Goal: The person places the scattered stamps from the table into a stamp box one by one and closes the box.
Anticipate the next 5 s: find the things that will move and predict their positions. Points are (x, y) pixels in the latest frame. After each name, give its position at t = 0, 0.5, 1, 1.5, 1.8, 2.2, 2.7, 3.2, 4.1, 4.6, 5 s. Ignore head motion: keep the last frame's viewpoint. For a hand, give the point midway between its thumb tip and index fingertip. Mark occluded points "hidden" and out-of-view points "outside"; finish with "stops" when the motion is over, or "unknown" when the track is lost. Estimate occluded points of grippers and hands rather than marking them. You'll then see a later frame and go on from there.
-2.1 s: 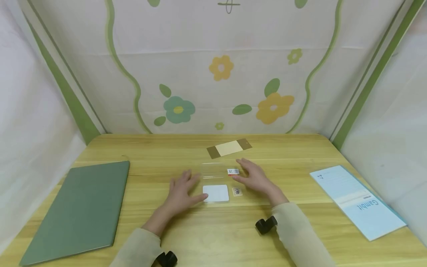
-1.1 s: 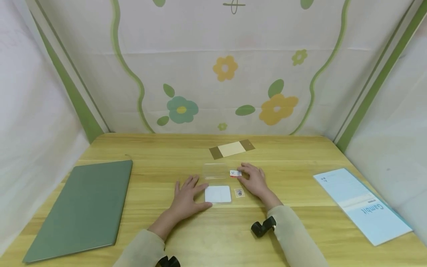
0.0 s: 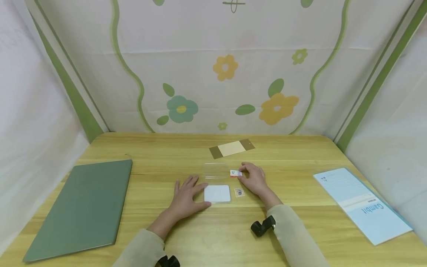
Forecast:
white and red stamp: (236, 173) (235, 173) (237, 173) (237, 173) (237, 173) (237, 173) (236, 173) (235, 171) (212, 190) (211, 193) (210, 193)
right hand: (239, 175) (238, 173) (239, 174) (239, 174) (240, 174) (239, 173) (237, 172) (237, 170) (212, 190) stops

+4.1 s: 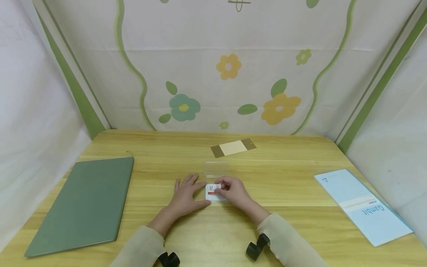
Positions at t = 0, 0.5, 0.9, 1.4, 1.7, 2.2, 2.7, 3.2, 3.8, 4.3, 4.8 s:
small beige portrait stamp: (241, 192) (241, 192) (241, 192) (241, 192) (241, 192) (241, 192) (240, 192) (241, 191) (240, 190) (235, 185) (226, 191)
right hand: (214, 189) (213, 192) (213, 192) (222, 180) (234, 182) (243, 189) (243, 191) (244, 191) (241, 189) (236, 185) (228, 191)

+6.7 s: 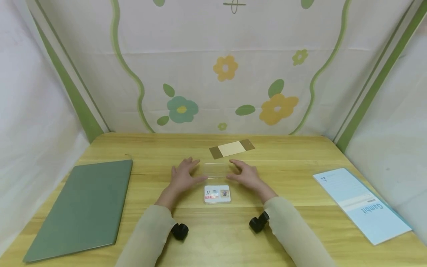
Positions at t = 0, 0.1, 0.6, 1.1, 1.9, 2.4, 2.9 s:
clear plastic box lid: (216, 171) (216, 171) (215, 171) (216, 171) (217, 184) (217, 192) (217, 194)
left hand: (203, 169) (204, 170) (206, 171) (206, 171) (206, 185) (207, 194) (207, 196)
right hand: (229, 168) (227, 169) (225, 170) (225, 170) (228, 185) (228, 193) (228, 196)

